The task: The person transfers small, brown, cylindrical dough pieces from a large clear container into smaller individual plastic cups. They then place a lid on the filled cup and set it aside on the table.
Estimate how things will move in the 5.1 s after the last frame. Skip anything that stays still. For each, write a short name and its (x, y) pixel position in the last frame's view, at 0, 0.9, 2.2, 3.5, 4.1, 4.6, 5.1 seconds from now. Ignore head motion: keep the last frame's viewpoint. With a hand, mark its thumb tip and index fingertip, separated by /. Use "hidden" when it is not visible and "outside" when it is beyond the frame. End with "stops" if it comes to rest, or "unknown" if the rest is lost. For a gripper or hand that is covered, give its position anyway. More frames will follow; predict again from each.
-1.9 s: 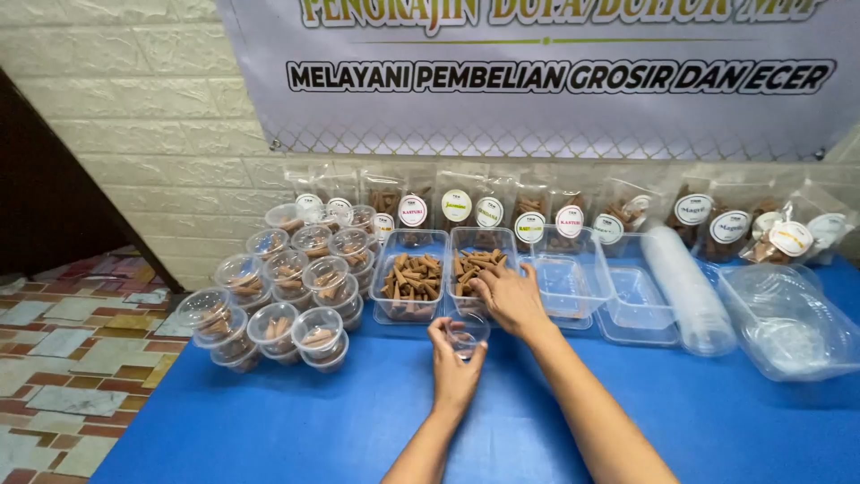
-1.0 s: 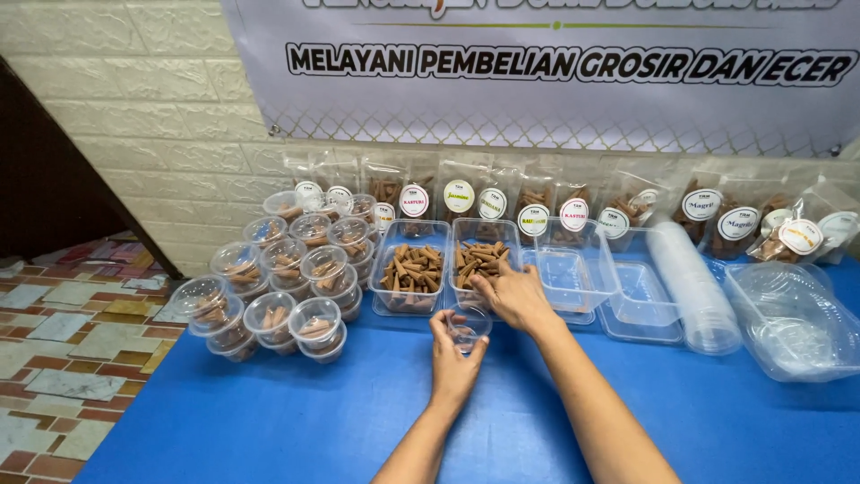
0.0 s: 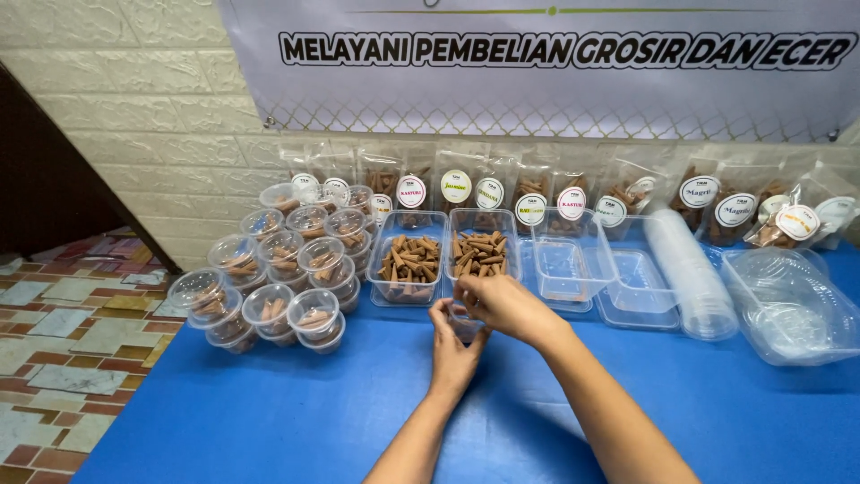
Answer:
brown dough piece: hidden hidden hidden (468, 291) (461, 310) hidden hidden
right hand: (473, 308)/(459, 296) (476, 324)/(470, 326) (463, 281)/(475, 295) (475, 286)/(472, 285) (465, 316)/(465, 316) (473, 322)/(473, 320) (469, 272)/(477, 278)

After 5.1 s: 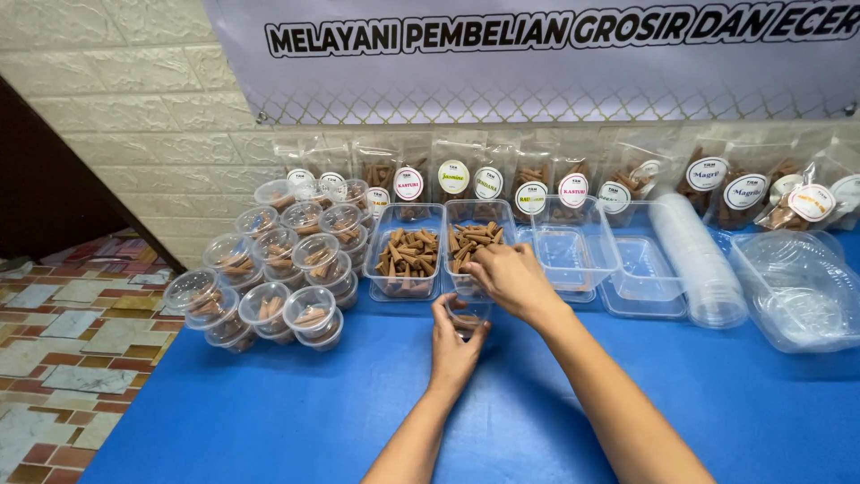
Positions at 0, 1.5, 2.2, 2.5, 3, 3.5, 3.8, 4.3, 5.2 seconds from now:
brown dough piece: hidden hidden (475, 260) (459, 265) (455, 296) hidden hidden hidden hidden
right hand: (468, 265)/(477, 270) (464, 267)/(482, 295) (479, 263)/(480, 258) (465, 267)/(464, 263) (461, 298)/(460, 300) (462, 304)/(458, 308) (463, 306)/(458, 309) (464, 308)/(459, 312) (458, 299)/(456, 301)

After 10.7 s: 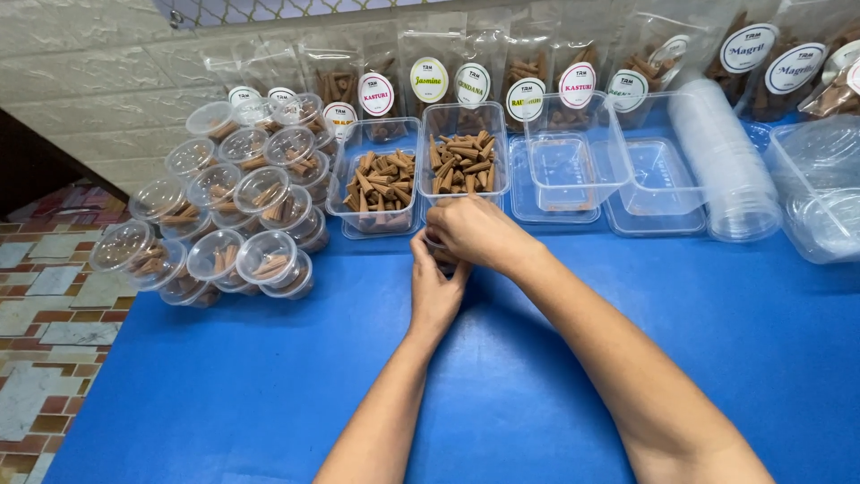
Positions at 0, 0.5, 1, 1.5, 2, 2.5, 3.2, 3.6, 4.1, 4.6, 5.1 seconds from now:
left hand: (478, 255)/(441, 231) (475, 255)/(438, 231) (478, 255)/(440, 232) (475, 255)/(437, 232) (471, 251)/(433, 228) (474, 254)/(438, 229) (472, 256)/(427, 226) (469, 259)/(432, 226) (477, 260)/(444, 232) (468, 254)/(427, 223) (467, 253)/(427, 220)
right hand: (433, 230)/(439, 234) (434, 227)/(436, 231) (436, 226)/(436, 234) (432, 228)/(434, 234) (435, 229)/(435, 233) (440, 224)/(438, 226) (461, 182)/(467, 191) (453, 194)/(464, 200) (462, 172)/(458, 158) (492, 166)/(469, 158) (470, 166)/(467, 165)

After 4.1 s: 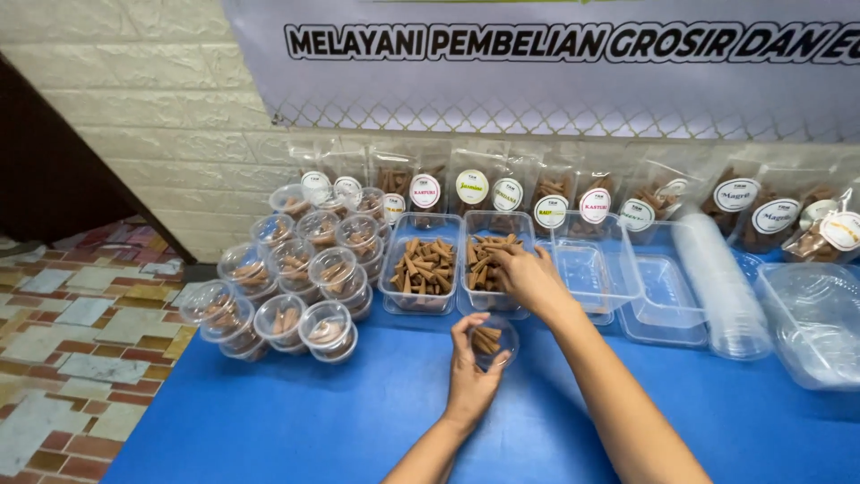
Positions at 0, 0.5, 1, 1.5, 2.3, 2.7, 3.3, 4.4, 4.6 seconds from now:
small clear plastic cup: (492, 343) (478, 329) (477, 327) (479, 330) (481, 336) (488, 330) (487, 330) (501, 342) (511, 349)
brown dough piece: hidden hidden (497, 261) (482, 317) hidden hidden hidden hidden hidden
left hand: (508, 352)/(482, 324) (500, 345)/(465, 313) (498, 344)/(465, 310) (497, 345)/(469, 314) (497, 353)/(476, 320) (505, 347)/(473, 317) (504, 346)/(474, 315) (525, 359)/(497, 325) (530, 370)/(507, 328)
right hand: (496, 270)/(493, 257) (522, 267)/(502, 258) (504, 266)/(502, 265) (494, 316)/(495, 309) (486, 335)/(489, 335) (511, 267)/(510, 268) (481, 273)/(476, 270) (523, 352)/(512, 349) (535, 363)/(519, 355)

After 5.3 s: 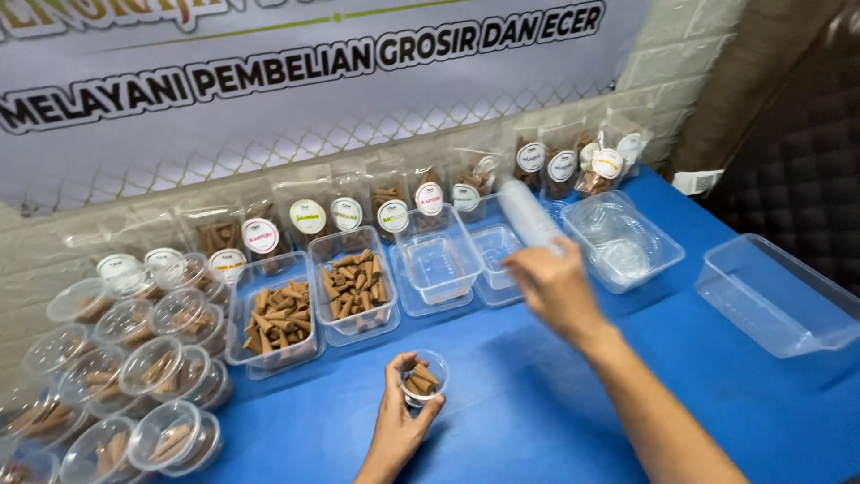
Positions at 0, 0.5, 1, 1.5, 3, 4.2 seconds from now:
small clear plastic cup: (422, 378) (486, 362) (476, 365) (477, 366) (458, 351) (446, 345)
round clear plastic lid: hidden hidden (624, 255) (634, 254) (458, 342) (446, 340)
left hand: (441, 394)/(416, 355) (507, 377)/(479, 341) (494, 382)/(468, 344) (496, 385)/(470, 344) (455, 356)/(446, 330) (452, 354)/(429, 332)
right hand: (510, 272)/(502, 260) (628, 261)/(616, 241) (630, 258)/(622, 248) (644, 246)/(641, 241) (452, 336)/(450, 312) (467, 336)/(462, 328)

